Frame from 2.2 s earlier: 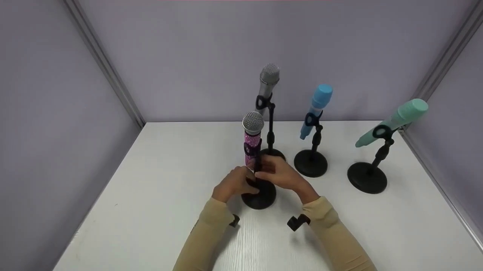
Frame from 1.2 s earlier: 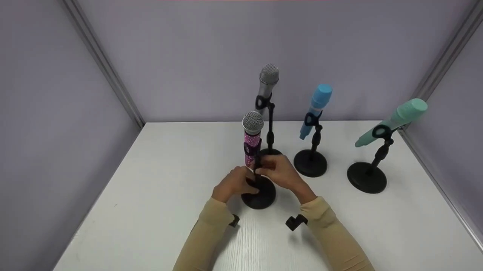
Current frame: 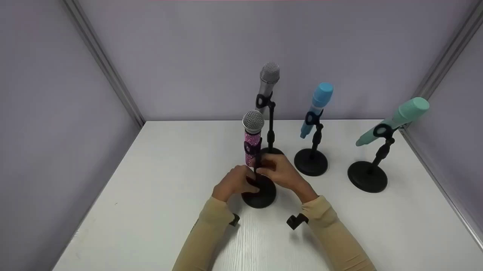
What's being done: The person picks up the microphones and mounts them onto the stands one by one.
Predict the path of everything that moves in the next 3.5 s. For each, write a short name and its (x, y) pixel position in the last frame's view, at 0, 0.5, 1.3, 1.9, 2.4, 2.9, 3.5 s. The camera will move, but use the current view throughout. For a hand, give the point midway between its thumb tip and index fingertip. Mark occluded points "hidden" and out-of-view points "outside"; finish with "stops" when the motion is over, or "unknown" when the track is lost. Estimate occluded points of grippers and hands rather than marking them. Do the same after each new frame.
right hand: (253, 166) (253, 167) (254, 166) (254, 166) (254, 166) (256, 172) (261, 188)

